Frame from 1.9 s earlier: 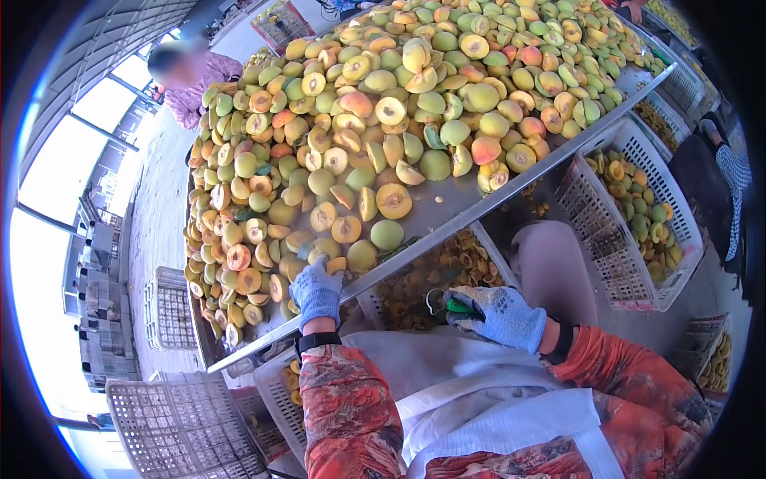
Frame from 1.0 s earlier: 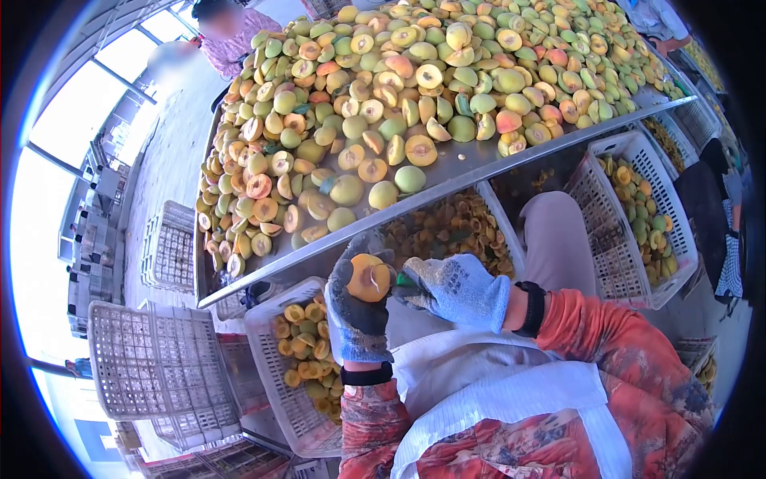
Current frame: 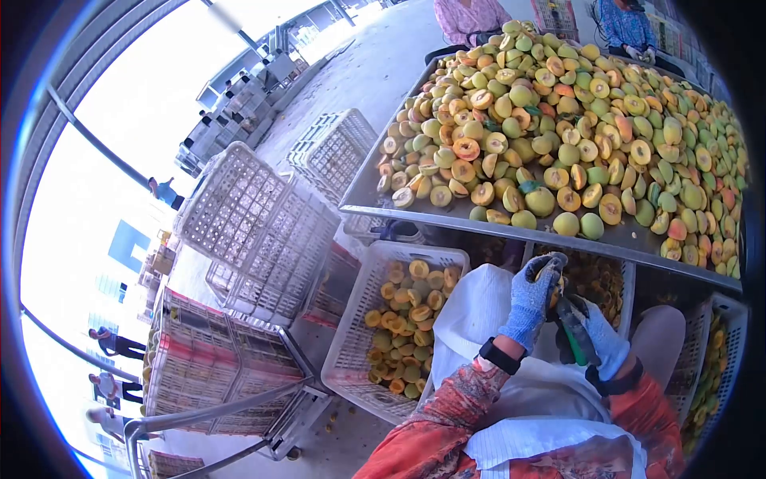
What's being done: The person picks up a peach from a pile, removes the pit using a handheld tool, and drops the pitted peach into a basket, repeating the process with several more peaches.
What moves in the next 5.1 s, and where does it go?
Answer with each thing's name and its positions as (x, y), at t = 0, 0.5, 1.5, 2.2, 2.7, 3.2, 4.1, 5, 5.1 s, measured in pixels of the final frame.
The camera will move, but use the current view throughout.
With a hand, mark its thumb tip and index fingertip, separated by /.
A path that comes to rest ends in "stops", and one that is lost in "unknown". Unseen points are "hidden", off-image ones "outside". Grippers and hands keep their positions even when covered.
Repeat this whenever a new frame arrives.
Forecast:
green-handled pitting tool: (571, 335) (575, 319) (624, 300) (586, 296) (604, 306) (621, 285) (590, 300) (597, 303) (596, 308)
orange-fleshed peach half: (554, 291) (561, 303) (575, 257) (494, 278) hidden hidden hidden hidden hidden
yellow-green peach half: (523, 220) (523, 220) (523, 220) (523, 220) (523, 216) (546, 195) (584, 278) (598, 272) (601, 279)
left hand: (561, 267)/(563, 256) (569, 279)/(571, 273) (569, 228)/(584, 227) (500, 262)/(502, 256) (534, 229)/(521, 211) (553, 205)/(546, 181) (586, 266)/(588, 252) (604, 253)/(607, 244) (608, 254)/(612, 247)
right hand: (564, 309)/(556, 322) (569, 340)/(571, 316) (615, 314)/(628, 294) (579, 312)/(590, 293) (599, 322)/(606, 296) (616, 303)/(626, 279) (583, 319)/(595, 306) (584, 331)/(591, 305) (582, 334)/(585, 314)

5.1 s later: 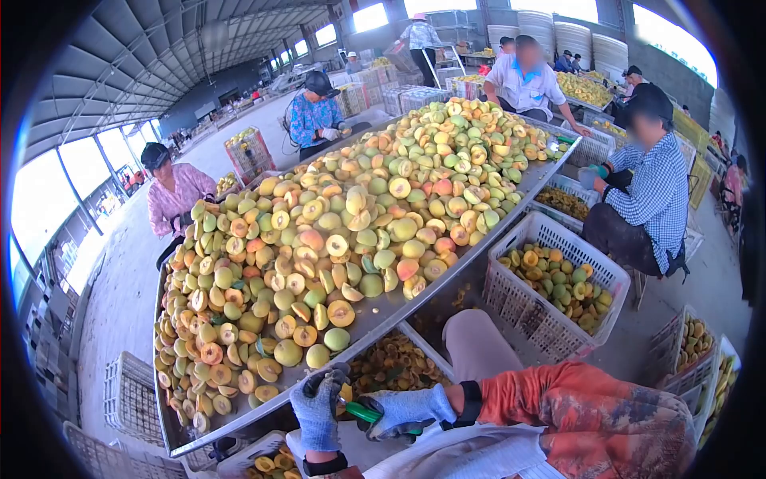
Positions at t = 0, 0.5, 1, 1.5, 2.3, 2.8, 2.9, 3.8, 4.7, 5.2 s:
green-handled pitting tool: (360, 412) (362, 412) (381, 367) (378, 360) (360, 395) (368, 393) (367, 381) (347, 379) (492, 217) (568, 161)
yellow-green peach half: (342, 394) (347, 392) (330, 370) (334, 381) (339, 386) (351, 391) (345, 392) (339, 414) hidden hidden
left hand: (330, 376)/(330, 367) (342, 377)/(348, 370) (312, 368)/(318, 354) (323, 378)/(330, 363) (319, 376)/(333, 366) (330, 383)/(339, 375) (323, 382)/(331, 374) (334, 399)/(331, 384) (254, 461)/(248, 455) unknown
right hand: (367, 436)/(359, 421) (369, 439)/(360, 427) (379, 381)/(382, 375) (378, 378)/(379, 358) (371, 414)/(361, 388) (381, 402)/(373, 384) (381, 392)/(375, 372) (354, 398)/(344, 389) (492, 249)/(461, 194) unknown

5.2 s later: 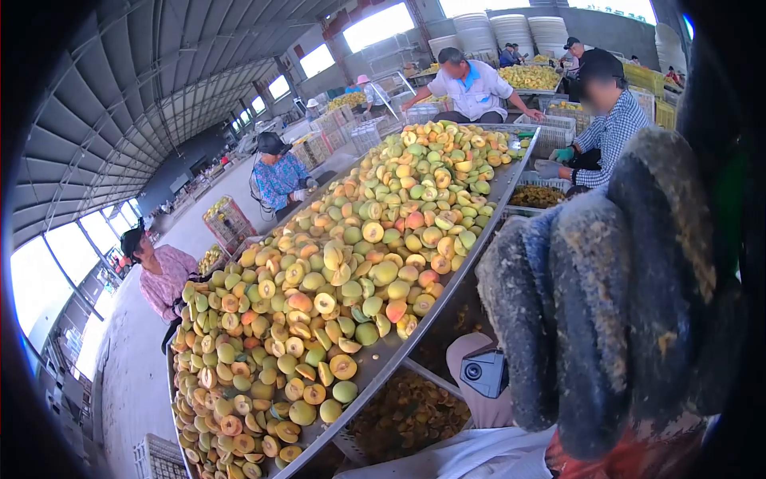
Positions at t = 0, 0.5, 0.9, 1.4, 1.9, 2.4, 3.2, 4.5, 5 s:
green-handled pitting tool: (467, 217) (543, 109) (324, 343) (394, 421) (404, 436) (401, 442) (348, 458) (377, 454) (385, 456)
yellow peach half: (291, 453) (291, 453) (291, 453) (285, 443) outside outside outside (360, 448) (366, 445)

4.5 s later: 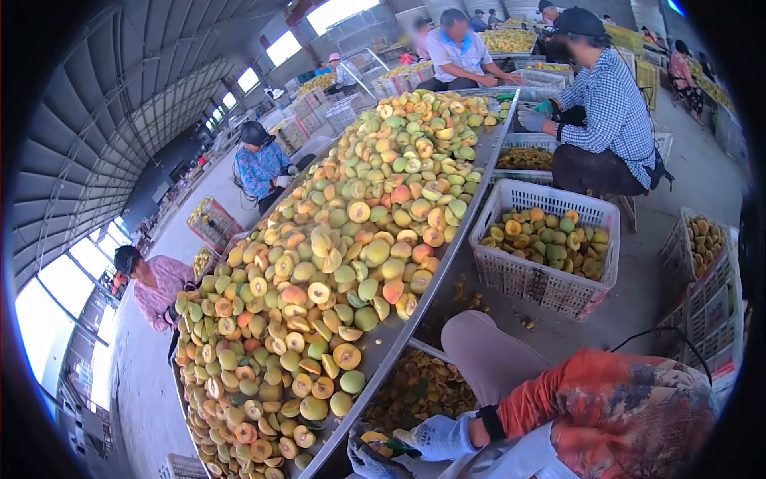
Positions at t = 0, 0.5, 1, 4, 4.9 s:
green-handled pitting tool: (395, 445) (403, 448) (406, 445) (418, 412) (362, 362)
yellow peach half: (304, 437) (304, 437) (304, 437) (304, 436) (345, 441)
left hand: (361, 445)/(353, 436) (366, 449)/(361, 437) (392, 426)/(362, 414) (289, 438)/(282, 435) (329, 453)/(327, 451)
right hand: (408, 455)/(401, 439) (413, 466)/(398, 462) (418, 455)/(405, 460) (417, 426)/(411, 417) (368, 368)/(355, 358)

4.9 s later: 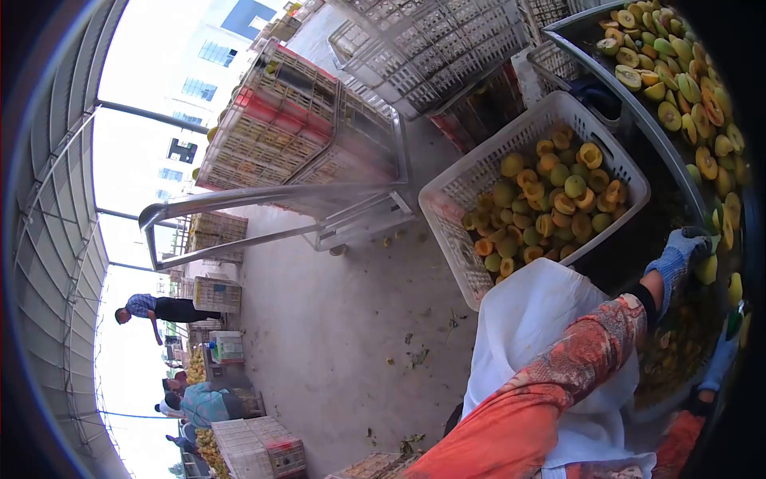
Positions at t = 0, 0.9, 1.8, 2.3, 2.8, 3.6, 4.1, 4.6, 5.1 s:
green-handled pitting tool: (733, 323) hidden (743, 251) hidden hidden hidden (691, 423) (672, 386) (653, 407)
yellow peach half: (706, 268) (587, 316) outside hidden hidden hidden hidden (699, 414) hidden
left hand: (704, 237)/(706, 236) (593, 309)/(624, 253) outside/(593, 429) unknown
right hand: (727, 327)/(737, 317) (737, 268)/(741, 239) unknown

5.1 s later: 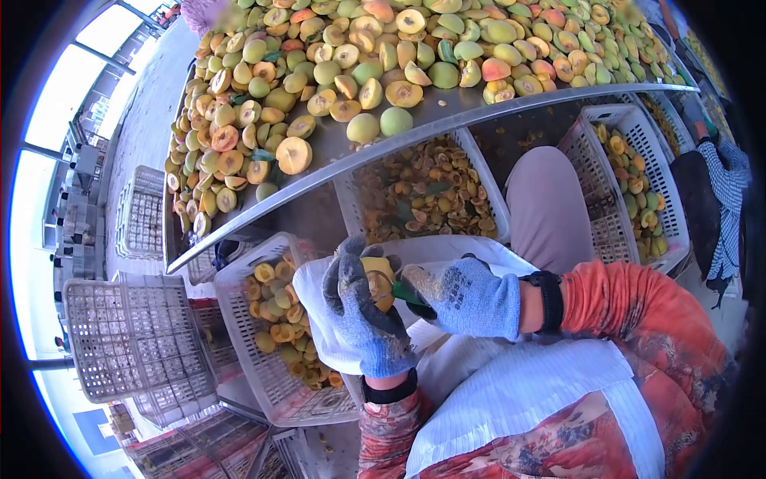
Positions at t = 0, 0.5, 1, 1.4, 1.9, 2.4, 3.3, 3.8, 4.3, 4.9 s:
green-handled pitting tool: (405, 291) (412, 277) (421, 251) (424, 253) (420, 252) (422, 260) (408, 191) (400, 233) (403, 248) (445, 206)
yellow peach half: (377, 281) (367, 265) (397, 235) (399, 225) (401, 225) (415, 221) (398, 221) (372, 229) (318, 262) hidden
left hand: (380, 274)/(356, 245) (373, 258)/(354, 239) (384, 212)/(381, 202) (383, 210)/(377, 199) (381, 203)/(384, 195) (395, 190)/(408, 189) (367, 196)/(391, 181) (335, 208)/(361, 186) (296, 252)/(298, 231) (310, 153)/(283, 141)
right hand: (419, 307)/(407, 278) (417, 303)/(413, 288) (432, 275)/(433, 253) (434, 268)/(424, 252) (427, 277)/(426, 276) (433, 294)/(426, 274) (413, 209)/(406, 177) (428, 244)/(412, 215) (415, 278)/(403, 243) (448, 224)/(444, 199)

